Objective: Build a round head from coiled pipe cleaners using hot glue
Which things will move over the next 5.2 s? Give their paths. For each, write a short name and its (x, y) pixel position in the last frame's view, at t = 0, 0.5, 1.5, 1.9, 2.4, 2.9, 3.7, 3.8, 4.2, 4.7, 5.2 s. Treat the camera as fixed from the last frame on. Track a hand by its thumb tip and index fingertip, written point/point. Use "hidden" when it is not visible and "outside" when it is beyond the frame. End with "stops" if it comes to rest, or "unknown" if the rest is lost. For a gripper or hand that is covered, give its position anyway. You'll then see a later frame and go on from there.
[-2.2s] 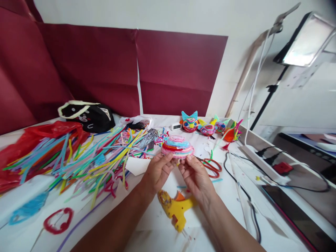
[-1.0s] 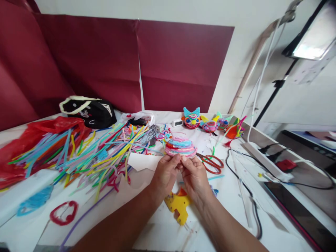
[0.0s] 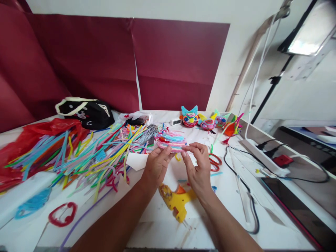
pink and blue pipe cleaner dome: (172, 141) (173, 142) (179, 143) (177, 143) (176, 142) (175, 142) (177, 144) (177, 145) (178, 144) (166, 138) (161, 140)
left hand: (174, 147)/(173, 147) (173, 147)/(174, 147) (171, 147)/(175, 146) (178, 152)/(179, 151) (174, 149)/(176, 149) (171, 147)/(173, 147) (174, 148)/(174, 148) (174, 148)/(174, 148) (180, 154)/(180, 151) (166, 144)/(162, 146) (160, 142)/(157, 143)
right hand: (185, 153)/(183, 149) (186, 152)/(186, 153) (185, 151)/(190, 145) (183, 153)/(190, 143) (185, 151)/(191, 143) (183, 153)/(191, 144) (185, 153)/(194, 147) (184, 153)/(194, 148) (183, 155)/(194, 150) (182, 155)/(189, 151) (200, 201)/(183, 194)

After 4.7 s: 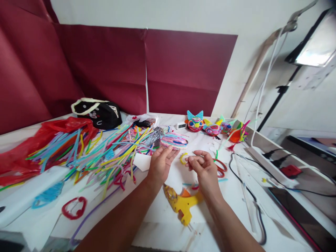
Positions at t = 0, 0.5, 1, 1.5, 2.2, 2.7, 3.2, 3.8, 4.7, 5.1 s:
pink and blue pipe cleaner dome: (174, 141) (169, 142) (165, 144) (168, 145) (172, 145) stops
yellow hot glue gun: (181, 205) (180, 205) (182, 206) (202, 168) stops
left hand: (174, 147)/(170, 148) (168, 144)/(164, 145) (166, 144)/(162, 145) (168, 145)/(164, 146) (172, 148)/(171, 148) (173, 147)/(172, 147) (175, 149)/(175, 148) stops
right hand: (189, 158)/(196, 154) (205, 206)/(188, 198) (191, 205)/(184, 195) (197, 172)/(193, 165) (195, 176)/(192, 167) (195, 177)/(192, 170) unknown

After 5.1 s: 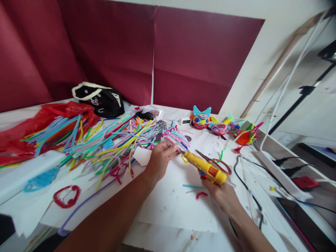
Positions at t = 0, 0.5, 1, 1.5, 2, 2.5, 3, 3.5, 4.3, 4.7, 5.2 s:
pink and blue pipe cleaner dome: (176, 140) (170, 140) (165, 139) (178, 147) (179, 147) (180, 148) (182, 150) stops
yellow hot glue gun: (206, 168) (199, 176) (191, 189) (181, 204) stops
left hand: (180, 145)/(180, 145) (173, 140)/(170, 141) (170, 139)/(166, 141) (184, 149)/(181, 152) (186, 152)/(185, 152) (186, 151)/(185, 156) (188, 152)/(187, 156) (187, 151)/(186, 155) (185, 151)/(183, 152) (180, 145)/(176, 147) (176, 145)/(175, 144)
right hand: (204, 181)/(202, 178) (201, 183)/(195, 175) unknown

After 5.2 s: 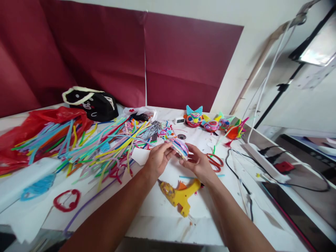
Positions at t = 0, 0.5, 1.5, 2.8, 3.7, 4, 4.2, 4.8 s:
pink and blue pipe cleaner dome: (177, 147) (178, 148) (186, 144) (188, 153) (190, 155) (174, 138) (165, 132) (160, 130)
left hand: (171, 143)/(171, 142) (171, 143)/(170, 142) (176, 141)/(174, 143) (179, 145)/(186, 145) (182, 146)/(190, 145) (165, 132)/(173, 130) (155, 128)/(162, 123) (152, 126)/(156, 122)
right hand: (179, 161)/(184, 144) (182, 161)/(184, 145) (194, 153)/(199, 137) (200, 147)/(204, 140) (202, 147)/(204, 141) (220, 142)/(221, 140) (223, 139)/(224, 139) (256, 142)/(256, 144)

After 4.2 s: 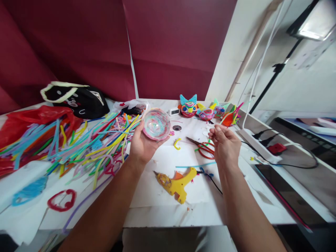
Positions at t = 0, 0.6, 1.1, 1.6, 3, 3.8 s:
pink and blue pipe cleaner dome: (156, 125) (151, 123) (178, 141) (173, 140) stops
left hand: (145, 121)/(152, 116) (141, 120)/(146, 115) (165, 135)/(177, 133) (150, 138)/(170, 131) (150, 139)/(174, 134) (150, 140)/(171, 136)
right hand: (216, 127)/(217, 127) (249, 127)/(249, 129) (217, 127)/(215, 132) (146, 124)/(147, 125) (147, 117)/(150, 117) (143, 113)/(145, 113)

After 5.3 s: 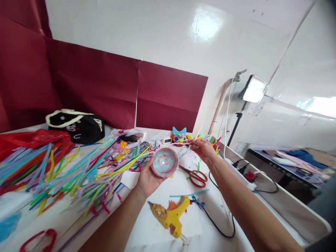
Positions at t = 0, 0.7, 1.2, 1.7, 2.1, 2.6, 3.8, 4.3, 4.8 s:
pink and blue pipe cleaner dome: (165, 162) (164, 159) (156, 155) (151, 153) (148, 151) (158, 156) (161, 158) (161, 156) (165, 158)
yellow hot glue gun: (170, 216) (170, 216) (170, 216) (170, 216) (170, 216) (170, 216) (173, 224) (193, 179) (192, 183)
short light blue pipe cleaner: (184, 144) (175, 162) (168, 175) (169, 174) (169, 176) (176, 165) stops
left hand: (154, 158)/(162, 153) (150, 156)/(159, 150) (143, 153)/(154, 149) (138, 152)/(149, 147) (135, 152)/(147, 146) (145, 154)/(155, 149) (154, 155)/(159, 152) (162, 161)/(159, 151) (168, 167)/(163, 151)
right hand: (192, 140)/(194, 142) (174, 166)/(175, 166) (178, 164)/(179, 167) (183, 164)/(185, 168) (183, 178)/(182, 176) (176, 155)/(174, 155) (182, 221)/(176, 217) (190, 190)/(186, 186) (191, 190)/(188, 186)

